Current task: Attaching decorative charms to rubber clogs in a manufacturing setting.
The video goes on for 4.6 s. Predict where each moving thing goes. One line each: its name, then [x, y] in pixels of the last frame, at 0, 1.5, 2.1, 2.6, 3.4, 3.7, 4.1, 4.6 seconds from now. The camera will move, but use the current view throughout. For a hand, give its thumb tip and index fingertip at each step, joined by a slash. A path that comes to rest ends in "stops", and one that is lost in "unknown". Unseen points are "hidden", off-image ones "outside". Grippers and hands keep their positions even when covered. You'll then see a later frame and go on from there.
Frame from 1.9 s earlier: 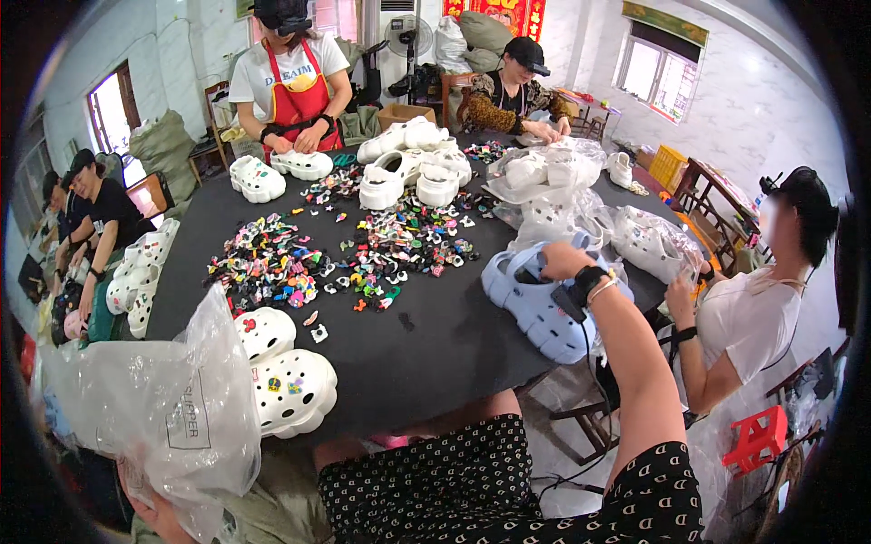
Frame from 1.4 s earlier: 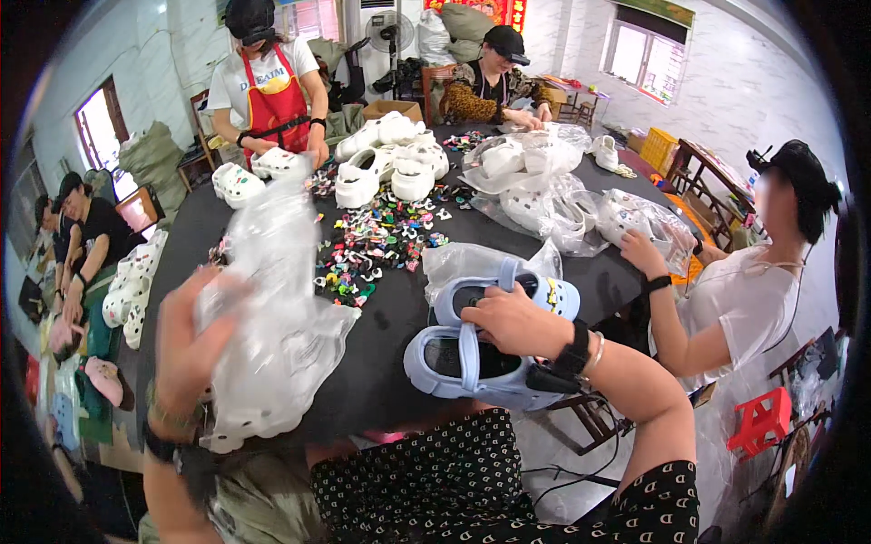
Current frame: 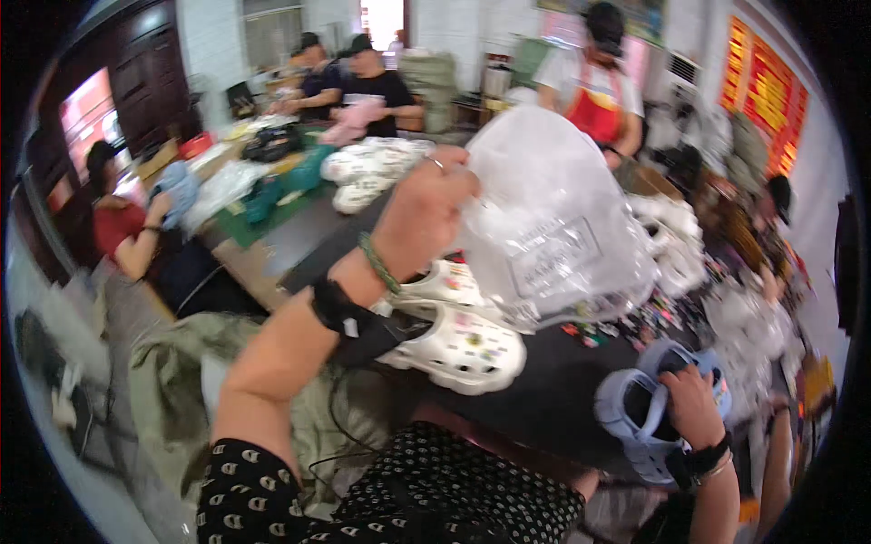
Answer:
clear plastic bags: [558, 224] [452, 321] [443, 300] [425, 278] [267, 255] [239, 209] [227, 167] [227, 167]
white clog with pink W charm: [452, 348] [452, 348] [452, 348] [452, 348] [452, 348] [468, 379] [449, 376] [439, 361]
blue clog with yellow star charm: [691, 381] [672, 369] stops
left hand: [450, 205]/[476, 196] [447, 380]/[450, 326] [451, 362]/[415, 297] [421, 371]/[446, 343] [272, 284]/[273, 279] [236, 229]/[228, 223] [242, 223]/[247, 223] [429, 302]/[422, 281]
right hand: [675, 399]/[665, 383] [512, 367]/[503, 349] [502, 352]/[526, 300] [518, 330]/[536, 291] [530, 378]/[538, 348] [521, 387]/[544, 359] [503, 386]/[526, 353] [471, 390]/[515, 345]

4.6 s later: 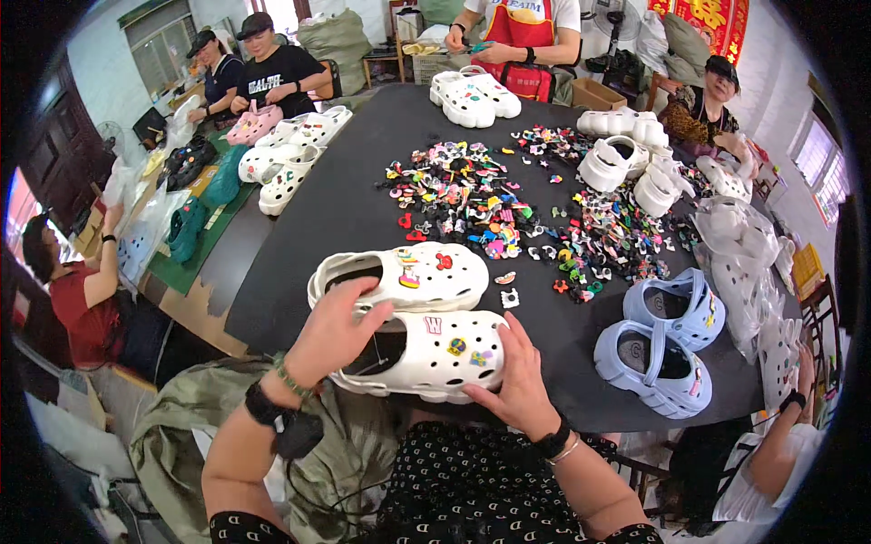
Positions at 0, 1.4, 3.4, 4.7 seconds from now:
white clog with red and rainbow charms: [406, 276] [394, 262] [419, 275] [419, 272]
small white square charm: [509, 298] [509, 298] [509, 298] [522, 266]
left hand: [387, 309]/[372, 283] [361, 274]/[355, 262] [417, 256]/[423, 267] [437, 280]/[444, 268]
right hand: [466, 390]/[503, 327] [450, 378]/[486, 319] [458, 385]/[489, 320] [529, 268]/[528, 263]

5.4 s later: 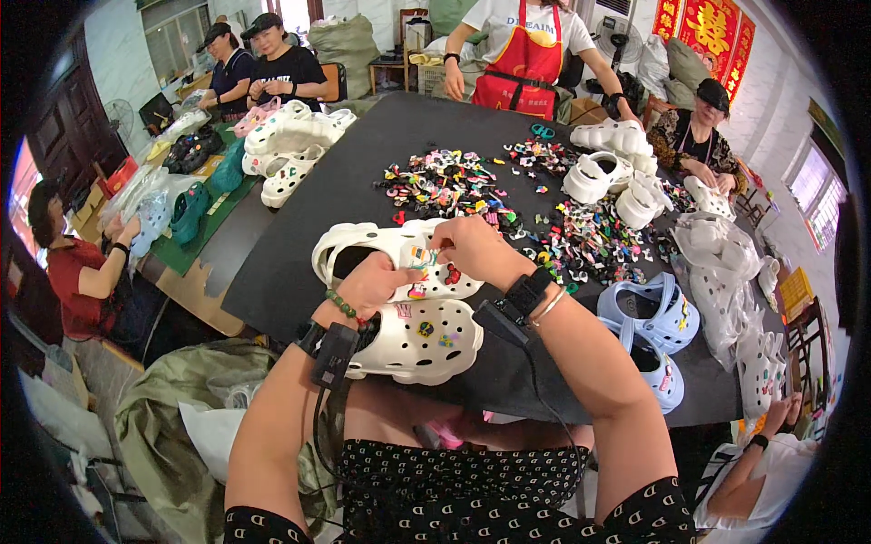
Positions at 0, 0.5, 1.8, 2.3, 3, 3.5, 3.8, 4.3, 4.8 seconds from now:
white clog with red and rainbow charms: [397, 258] [395, 260] [396, 259] [399, 257] [400, 257] [407, 259] [384, 259] [356, 273] [356, 273]
small white square charm: [437, 253] [434, 255] [430, 257] [432, 257] [428, 256] [434, 252] [389, 240] hidden hidden
left hand: [420, 276]/[424, 275] [420, 276]/[425, 273] [428, 259]/[417, 267] [434, 257]/[427, 256] [423, 270]/[420, 249] [423, 261]/[418, 255] [363, 225]/[375, 253] [340, 268]/[320, 272] [399, 313]/[400, 325]
right hand: [441, 259]/[435, 248] [439, 264]/[439, 249] [435, 262]/[430, 210] [436, 262]/[431, 214] [433, 261]/[429, 220] [436, 258]/[435, 217] [486, 253]/[489, 240] [481, 282]/[488, 268] [489, 270]/[492, 266]

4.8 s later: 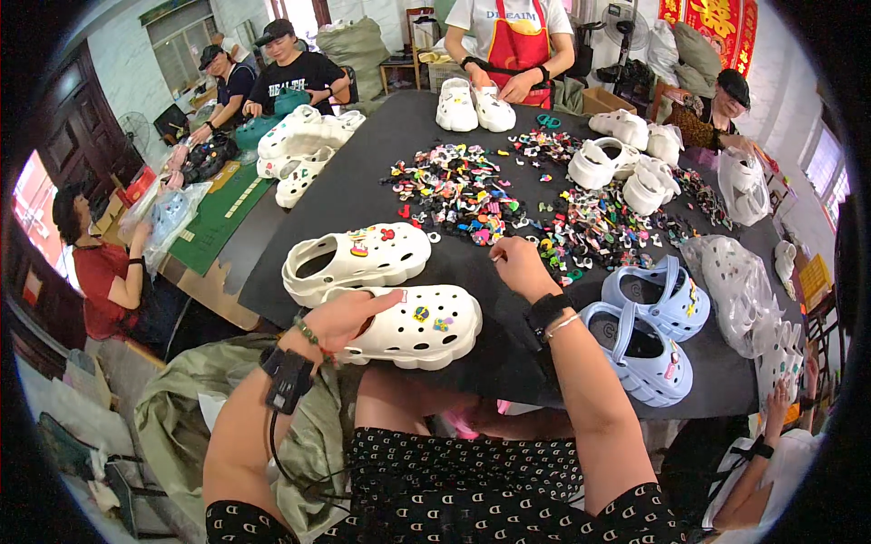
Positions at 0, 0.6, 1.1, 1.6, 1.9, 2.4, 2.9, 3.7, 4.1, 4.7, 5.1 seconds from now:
white clog with pink W charm: [406, 326] [400, 329] [393, 330] [392, 331] [391, 332] [391, 334] [397, 340] stops
small oval pastel charm: [494, 256] [438, 286] [438, 316] [435, 301] [430, 304] [431, 313] [449, 324] [430, 318] [436, 323] [450, 336] [444, 330]
left hand: [402, 301]/[405, 313] [402, 330]/[416, 304] [402, 338]/[419, 308] [403, 337]/[419, 308] [403, 342]/[418, 309] [407, 346]/[418, 312] [424, 365]/[430, 325] [415, 350]/[418, 320] [418, 354]/[419, 320] [433, 373]/[430, 343] [429, 357]/[425, 325]
right hand: [494, 258]/[497, 255] [445, 292]/[440, 278] [443, 318]/[435, 311] [440, 301]/[438, 295] [432, 309]/[431, 302] [437, 320]/[414, 275] [449, 331]/[420, 291] [434, 322]/[430, 292] [440, 327]/[430, 299] [450, 336]/[447, 303] [448, 333]/[447, 295]

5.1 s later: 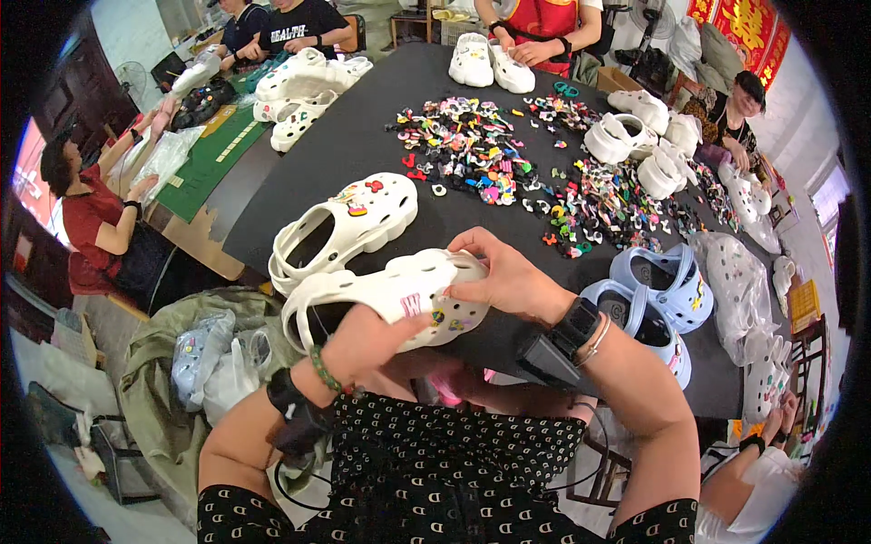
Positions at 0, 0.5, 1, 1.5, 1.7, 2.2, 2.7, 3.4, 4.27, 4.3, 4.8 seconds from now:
white clog with red and rainbow charms: [346, 228] [346, 228] [350, 216] [349, 222] [309, 213] [249, 146] stops
white clog with pink W charm: [392, 302] [397, 301] [383, 276] [377, 282] [337, 264] [200, 150] [205, 166] stops
blue clog with yellow star charm: [666, 284] [666, 284] [666, 284] [666, 284] [666, 284] [666, 284] [666, 284] [666, 284] [665, 249] [656, 244] [476, 226]
blue clog with pink charms: [642, 333] [642, 333] [642, 333] [642, 333] [642, 333] [642, 333] [642, 333] [642, 333] [619, 305] [611, 301] [400, 301]
small oval pastel charm: [446, 291] [443, 254] [415, 220] hidden hidden hidden hidden hidden hidden hidden hidden
left hand: [430, 320]/[427, 283] [416, 257]/[435, 268] [339, 280]/[316, 251] [337, 282]/[318, 272] [293, 269]/[277, 264] [209, 139]/[190, 140] [315, 251]/[303, 228] [358, 258]/[350, 234] [369, 256]/[361, 233] [369, 256]/[361, 233] [320, 296]/[312, 277]
right hand: [451, 294]/[453, 254] [466, 316]/[436, 239] [456, 270]/[445, 213] [490, 314]/[493, 290] [496, 317]/[494, 297] unknown

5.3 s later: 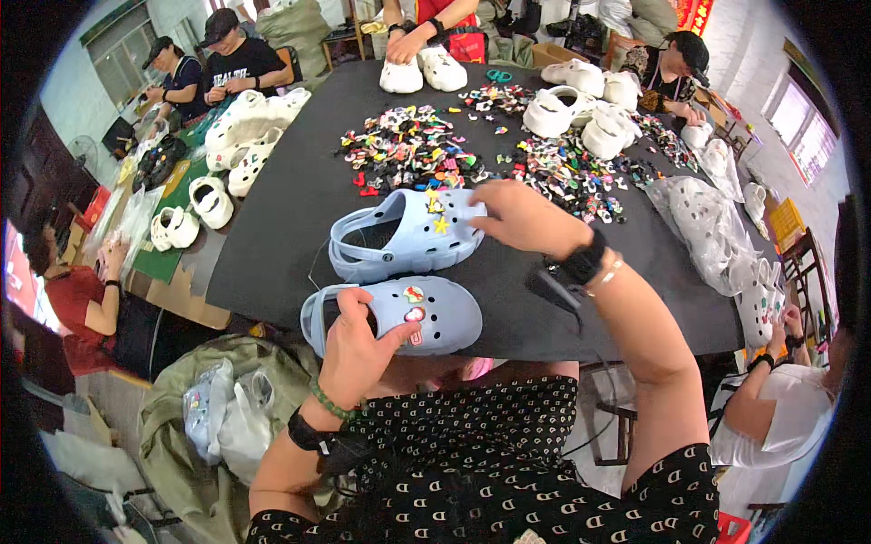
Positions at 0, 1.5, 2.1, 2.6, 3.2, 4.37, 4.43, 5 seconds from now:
blue clog with yellow star charm: [408, 233] [375, 289] [362, 282] [405, 288] [431, 264] [411, 231] [421, 241] [379, 274]
blue clog with pink charms: [397, 316] [330, 177] [296, 138] [239, 241] [289, 215] [356, 205] [352, 206] [348, 202]
left hand: [413, 331]/[367, 298] [329, 175]/[335, 162] [242, 110]/[260, 105] [235, 170]/[231, 177] [296, 220]/[279, 223] [368, 280]/[379, 260] [365, 294]/[380, 276] [343, 260]/[338, 247]
right hand: [473, 226]/[472, 208] [426, 322]/[421, 259] [424, 334]/[400, 250] [489, 307]/[431, 256] [524, 299]/[481, 227] [506, 284]/[479, 169] [511, 287]/[487, 180] [456, 268]/[420, 207]

